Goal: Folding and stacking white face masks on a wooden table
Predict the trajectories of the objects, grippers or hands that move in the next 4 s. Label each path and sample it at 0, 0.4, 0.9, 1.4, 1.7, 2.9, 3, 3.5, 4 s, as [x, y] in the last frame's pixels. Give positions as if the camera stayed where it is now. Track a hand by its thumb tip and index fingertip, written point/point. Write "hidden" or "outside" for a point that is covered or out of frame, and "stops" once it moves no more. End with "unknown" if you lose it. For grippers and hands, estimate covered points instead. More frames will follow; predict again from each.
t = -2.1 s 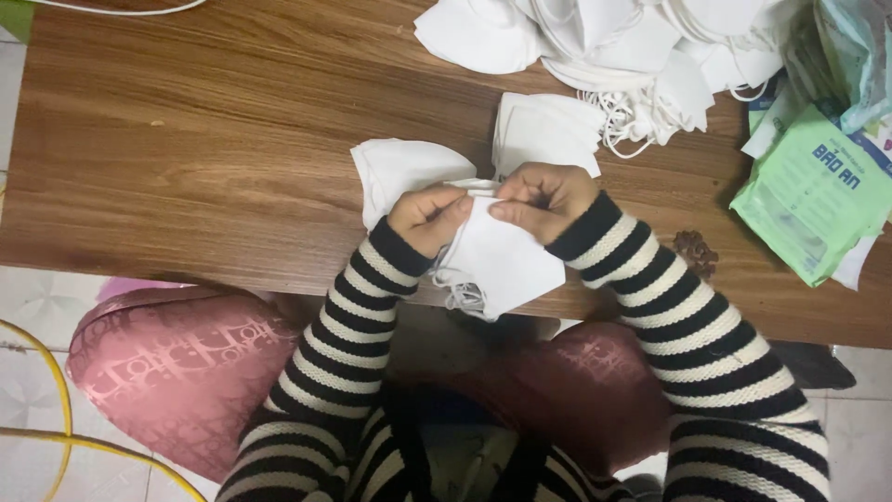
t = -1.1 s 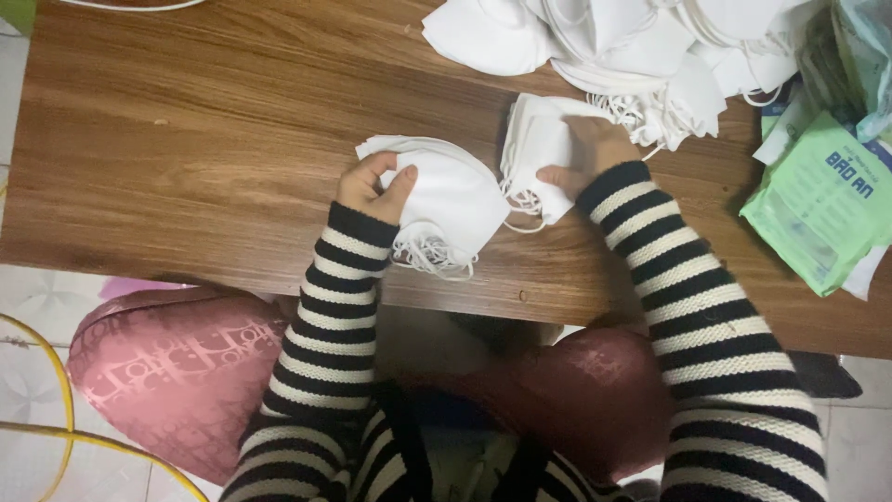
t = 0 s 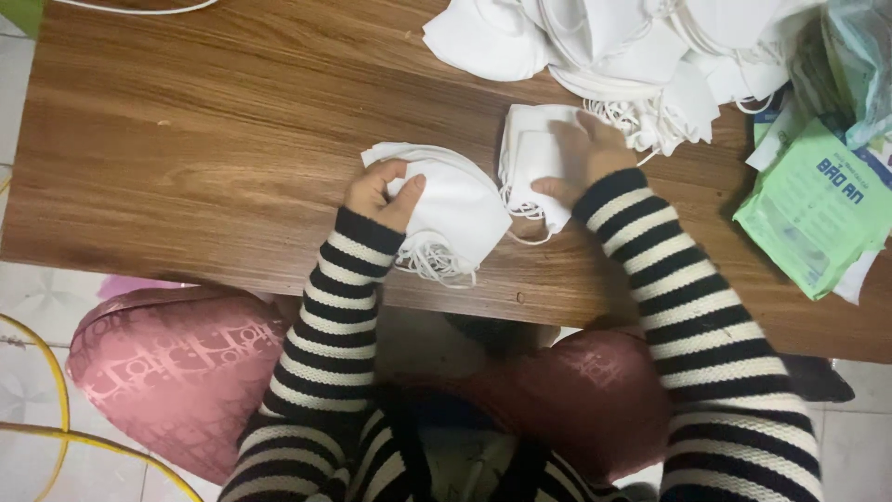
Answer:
stack of white face masks: [450, 211] [424, 203] [423, 204] [429, 200] [450, 170] [463, 123] stops
small stack of white face masks: [541, 163] [526, 159] [524, 183] [561, 180] [578, 183] [602, 202] [602, 202] [602, 202] [581, 178]
bunch of folded white face masks: hidden hidden hidden hidden hidden [498, 183] [515, 214] [537, 251] [499, 202]
left hand: [423, 175]/[416, 173] [396, 169]/[394, 165] [391, 164]/[392, 163] [395, 164]/[392, 160] [411, 132]/[409, 127] [458, 151]/[471, 151] [485, 177]/[495, 191] [517, 204]/[529, 202] [474, 169]/[477, 169]
right hand: [532, 188]/[556, 126] [516, 179]/[552, 95] [522, 186]/[527, 141] [583, 193]/[572, 175] [593, 159]/[606, 135] [664, 123]/[666, 118] [697, 115]/[700, 108] [561, 209]/[564, 199] [583, 162]/[594, 155]

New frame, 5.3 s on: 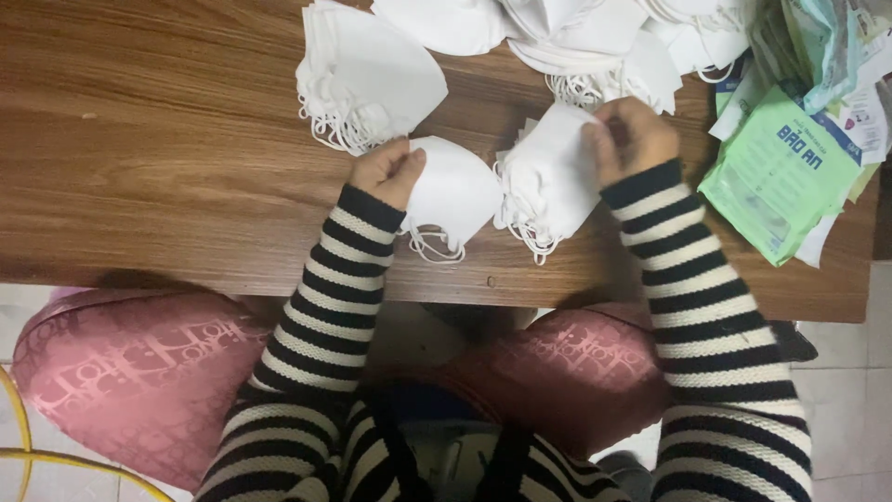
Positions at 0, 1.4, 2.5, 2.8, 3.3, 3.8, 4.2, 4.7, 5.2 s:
bunch of folded white face masks: [452, 192] [471, 216] [483, 219] [472, 209] [469, 211] [466, 207] [484, 218] [479, 219] [473, 219]
left hand: [415, 151]/[423, 156] [438, 174]/[447, 178] [458, 177]/[470, 168] [442, 180]/[449, 172] [436, 177]/[442, 172] [441, 167]/[447, 182] [456, 180]/[466, 175] [458, 183]/[464, 170] [452, 179]/[457, 170]
right hand: [591, 123]/[594, 120] [552, 174]/[574, 127] [499, 183]/[505, 175] [522, 156]/[531, 145] [544, 178]/[561, 138] [612, 113]/[622, 115] [507, 181]/[512, 171] [510, 166]/[516, 155] [546, 182]/[563, 143]

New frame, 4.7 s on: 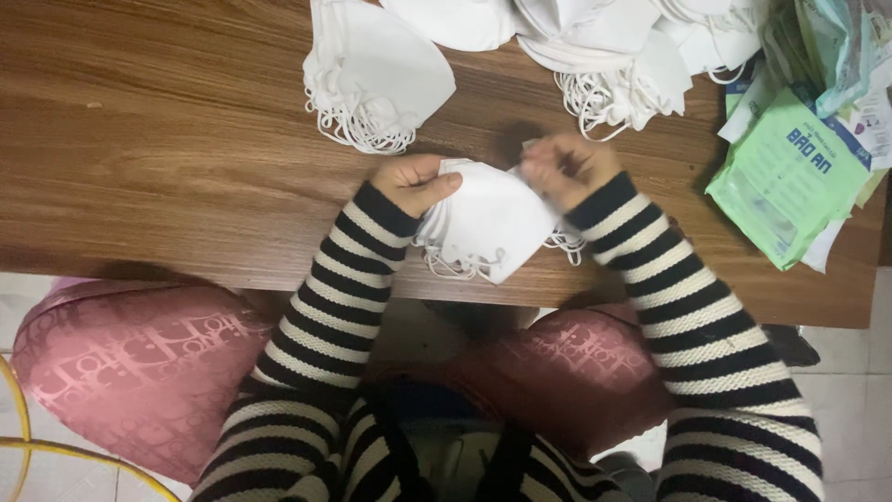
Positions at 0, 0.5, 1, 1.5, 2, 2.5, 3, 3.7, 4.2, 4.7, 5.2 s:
bunch of folded white face masks: [485, 219] [479, 219] [474, 206] [484, 218] [480, 216] [479, 217] [479, 217] [477, 215] [462, 216] [478, 218] [471, 216]
left hand: [464, 182]/[471, 169] [459, 178]/[464, 169] [451, 166]/[458, 156] [462, 175]/[472, 165] [459, 172]/[466, 162] [456, 174]/[463, 166] [457, 176]/[463, 164] [457, 172]/[462, 164] [460, 173]/[466, 159] [464, 179]/[472, 165] [457, 179]/[468, 158]
right hand: [518, 166]/[524, 155] [553, 183]/[571, 143] [604, 131]/[618, 120] [501, 179]/[509, 172] [553, 175]/[567, 132] [547, 178]/[561, 144] [555, 181]/[574, 153] [592, 140]/[603, 123] [530, 181]/[540, 151] [497, 177]/[508, 160] [494, 180]/[509, 181]

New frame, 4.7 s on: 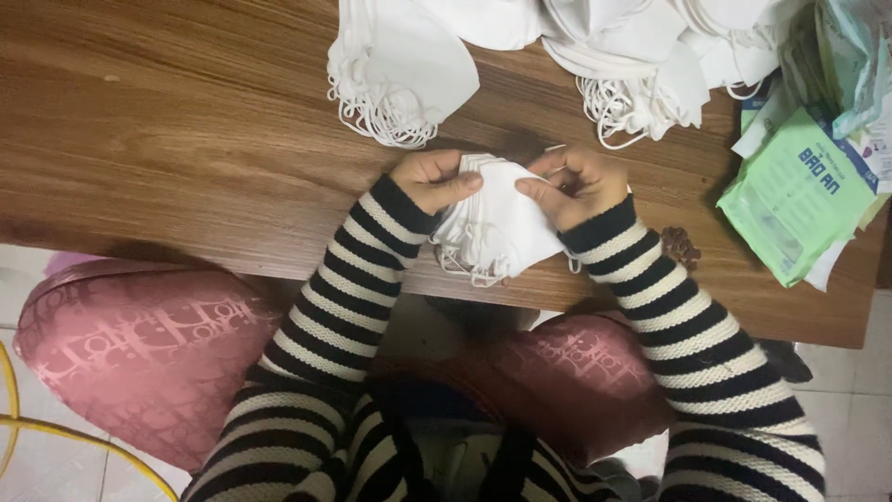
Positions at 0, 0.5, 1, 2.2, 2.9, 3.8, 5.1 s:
small stack of white face masks: [626, 196] [626, 196] [626, 196] [626, 196] hidden [586, 197] hidden
left hand: [487, 179]/[494, 165] [479, 178]/[490, 158] [483, 178]/[492, 159] [473, 188]/[473, 115] [488, 187]/[497, 170] [470, 174]/[459, 178] [492, 178]/[484, 179]
right hand: [519, 178]/[531, 163] [518, 182]/[532, 183] [533, 194]/[536, 170] [570, 187]/[589, 153] [547, 192]/[557, 175] [571, 180]/[589, 170] unknown

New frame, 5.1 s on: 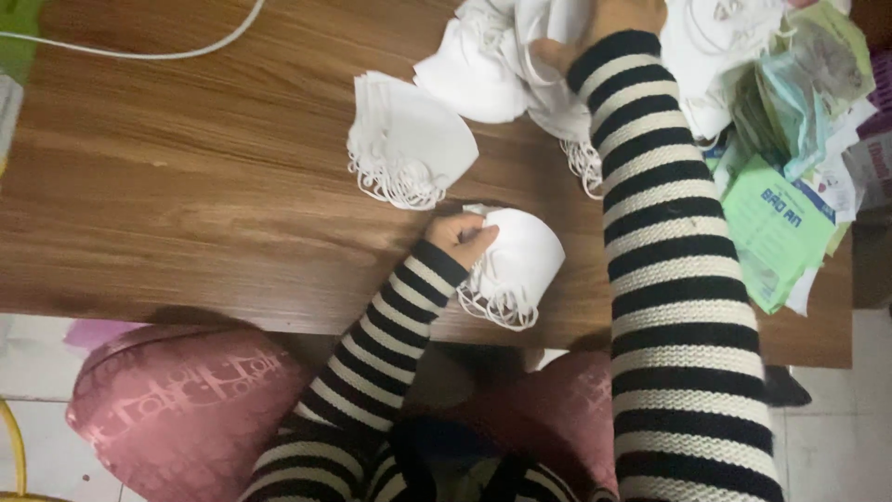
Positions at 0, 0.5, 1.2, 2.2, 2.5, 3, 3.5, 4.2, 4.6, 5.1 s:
bunch of folded white face masks: [516, 262] [512, 262] [503, 260] [498, 244] [508, 247] [516, 245] [518, 259] [505, 252] [517, 253] [514, 257]
handful of white face masks: hidden [573, 69] [603, 175] [652, 188] [679, 195] stops
left hand: [498, 228]/[490, 228] [494, 226]/[486, 237] [484, 229]/[478, 231] [472, 206]/[478, 210] [482, 208]/[492, 215] [497, 211]/[504, 210] [496, 227]/[509, 219] [480, 217]/[493, 212] [496, 216]/[500, 227] [503, 222]/[500, 233]

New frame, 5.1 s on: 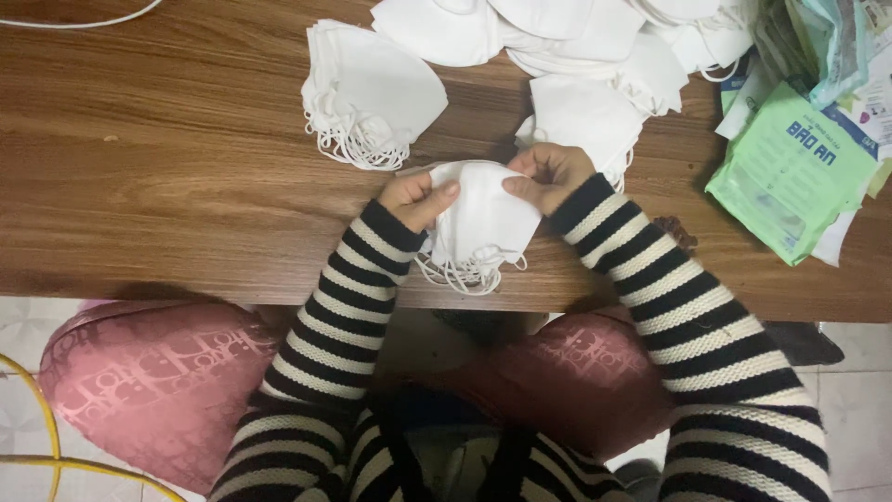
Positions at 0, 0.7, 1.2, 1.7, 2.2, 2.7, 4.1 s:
left hand: [462, 183]/[463, 195] [451, 187]/[467, 185] [452, 184]/[462, 192] [449, 172]/[459, 183] [454, 185]/[467, 177] stops
right hand: [501, 185]/[509, 174] [579, 127]/[612, 78] [592, 122]/[604, 118] [511, 184]/[518, 171] [577, 133]/[607, 89] [610, 100]/[614, 85] [580, 131]/[611, 83]

